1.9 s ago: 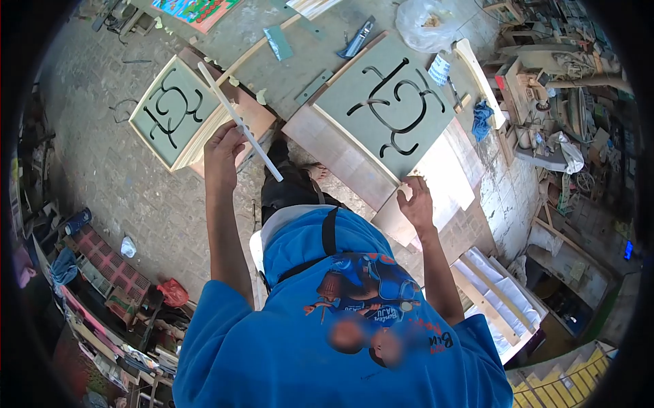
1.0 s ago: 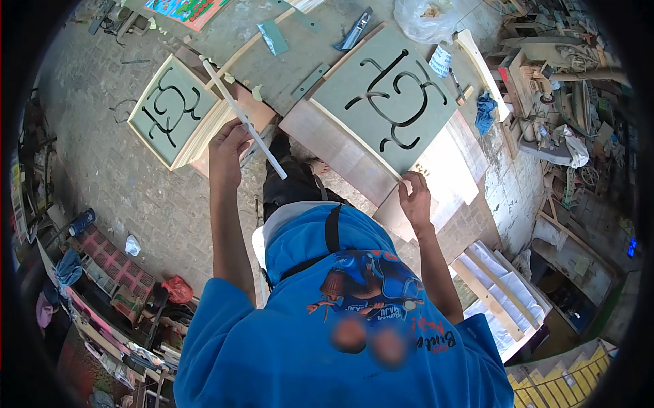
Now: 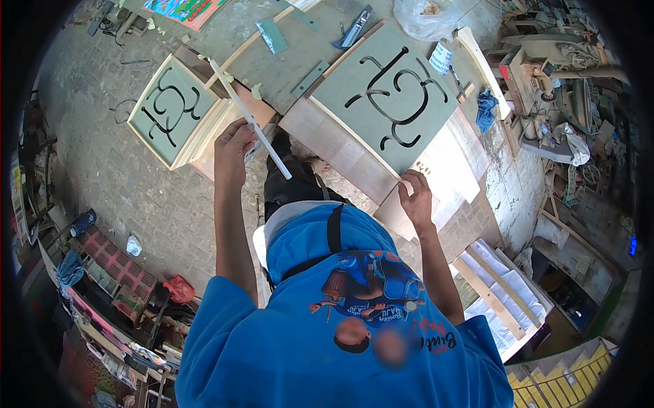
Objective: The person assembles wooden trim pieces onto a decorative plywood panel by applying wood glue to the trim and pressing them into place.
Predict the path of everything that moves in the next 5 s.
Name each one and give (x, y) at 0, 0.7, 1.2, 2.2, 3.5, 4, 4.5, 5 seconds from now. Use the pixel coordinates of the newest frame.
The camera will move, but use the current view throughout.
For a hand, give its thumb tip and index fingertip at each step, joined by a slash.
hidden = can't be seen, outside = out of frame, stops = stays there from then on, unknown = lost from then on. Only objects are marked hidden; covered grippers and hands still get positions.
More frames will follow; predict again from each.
thin pale wooden trim strip: (249, 118) (270, 96) (409, 76) (477, 65) (416, 37) (416, 38) (428, 47) (432, 61)
left hand: (246, 125)/(252, 120) (270, 114)/(279, 103) (394, 93)/(395, 53) (376, 40)/(380, 41) (384, 24)/(388, 9) (389, 24)/(391, 10) (391, 23)/(392, 12) (391, 20)/(388, 14)
right hand: (402, 185)/(404, 179) (435, 170)/(430, 169) (431, 90)/(412, 77) (474, 69)/(471, 66) (433, 63)/(434, 51) (432, 63)/(432, 50) (473, 87)/(471, 88) (468, 107)/(464, 109)

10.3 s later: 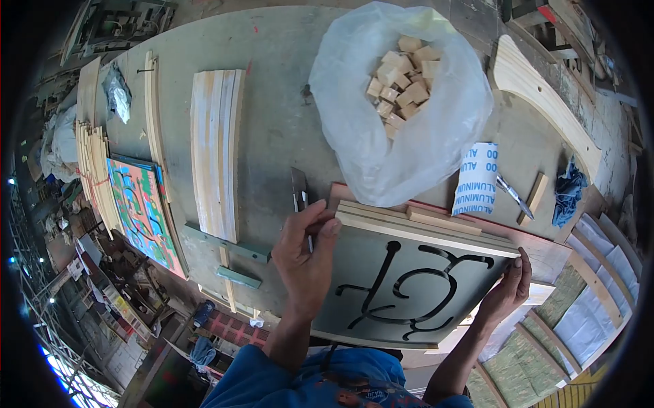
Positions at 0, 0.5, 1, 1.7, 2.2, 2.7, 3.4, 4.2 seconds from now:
thin pale wooden trim strip: hidden hidden hidden hidden hidden hidden (250, 160) (142, 286)
thin pale wooden trim strip: hidden hidden hidden hidden hidden hidden (247, 159) (140, 283)
left hand: (332, 225)/(319, 204) (282, 239)/(286, 226) (272, 266)/(275, 261) (207, 294)/(212, 287) (204, 301)/(212, 295) (203, 295)/(211, 288) (208, 293)/(215, 286) (159, 299)/(160, 286)
right hand: (521, 260)/(518, 247) (544, 284)/(533, 282) (471, 281)/(468, 287) (222, 202)/(218, 184) (228, 62)/(235, 60) (232, 64)/(241, 60) (219, 71)/(227, 70) (84, 275)/(71, 257)

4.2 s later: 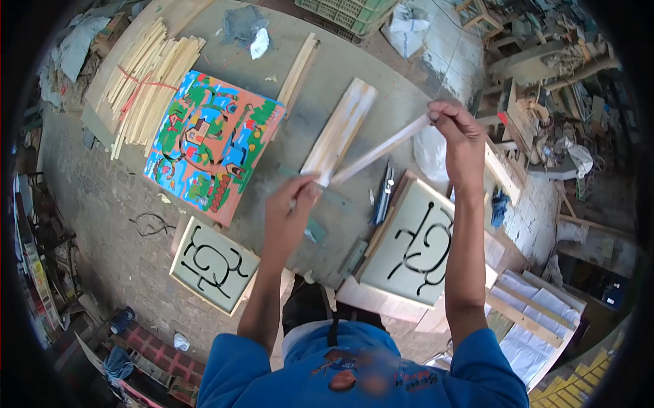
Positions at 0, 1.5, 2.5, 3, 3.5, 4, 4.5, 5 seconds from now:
thin pale wooden trim strip: (382, 150) (475, 352) (458, 353) (446, 346) (437, 340) (334, 341) (221, 326) (221, 325)
thin pale wooden trim strip: (380, 148) (474, 352) (457, 353) (445, 346) (434, 341) (332, 342) (220, 328) (220, 327)
left hand: (310, 190)/(315, 180) (471, 356)/(477, 347) (453, 354)/(459, 345) (447, 340)/(451, 335) (437, 335)/(440, 327) (315, 342)/(324, 330) (207, 329)/(212, 321) (204, 328)/(208, 317)
right hand: (437, 115)/(432, 104) (481, 351)/(478, 347) (468, 354)/(460, 348) (460, 336)/(452, 333) (453, 327)/(445, 328) (441, 260)/(434, 260) (272, 63)/(263, 53) (264, 35)/(264, 30)

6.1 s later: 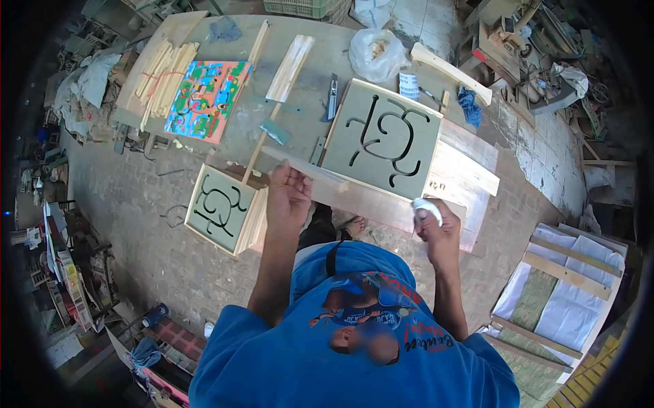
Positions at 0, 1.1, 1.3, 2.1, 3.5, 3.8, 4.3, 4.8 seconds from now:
thin pale wooden trim strip: (305, 169) (314, 158) (313, 157) (314, 153) (215, 172) (212, 155) (281, 125) (355, 159)
thin pale wooden trim strip: (304, 171) (313, 161) (312, 159) (313, 155) (214, 175) (211, 156) (279, 125) (351, 159)
small white glue container: (427, 210) (385, 203) (384, 201) (387, 193) (303, 104) (307, 89) stops
left hand: (282, 162)/(289, 161) (291, 151)/(299, 150) (290, 149)/(298, 148) (291, 146)/(298, 144) (196, 171)/(203, 166) (196, 158)/(205, 144) (268, 123)/(284, 112) (340, 157)/(353, 148)
right hand: (419, 209)/(414, 206) (372, 206)/(367, 197) (370, 204)/(366, 195) (374, 194)/(369, 192) (302, 107)/(310, 100) (300, 93)/(309, 88) (288, 103)/(276, 111) (366, 140)/(354, 135)

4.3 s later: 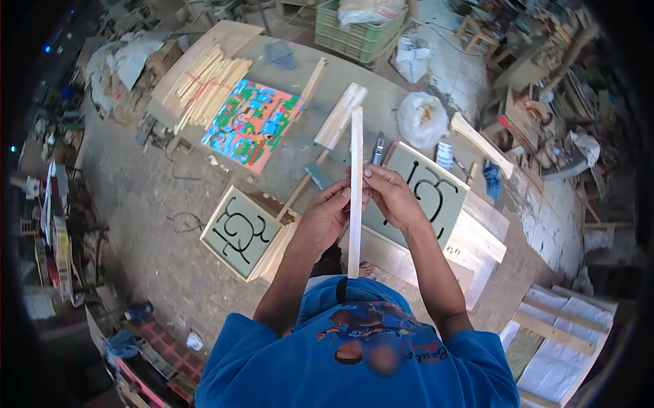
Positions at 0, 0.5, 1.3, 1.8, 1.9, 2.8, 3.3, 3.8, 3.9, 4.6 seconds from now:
thin pale wooden trim strip: (357, 192) (414, 236) (466, 247) (475, 245) (471, 240) (460, 223) stops
thin pale wooden trim strip: (355, 192) (411, 235) (379, 230) (329, 193) (332, 191) (339, 199) (341, 198) (342, 196) (341, 197) (346, 194)
left hand: (347, 188)/(359, 180) (403, 233)/(412, 224) (375, 230)/(377, 219) (323, 189)/(325, 184) (325, 188)/(327, 183) (334, 195)/(335, 188) (335, 196)/(337, 191) (336, 193)/(338, 189) (335, 193)/(338, 188) (340, 192)/(342, 187)
right hand: (366, 173)/(352, 176) (427, 223)/(418, 217) (477, 236)/(473, 231) (482, 237)/(480, 234) (477, 230)/(476, 230) (462, 217)/(467, 219) (459, 219)/(464, 219) unknown

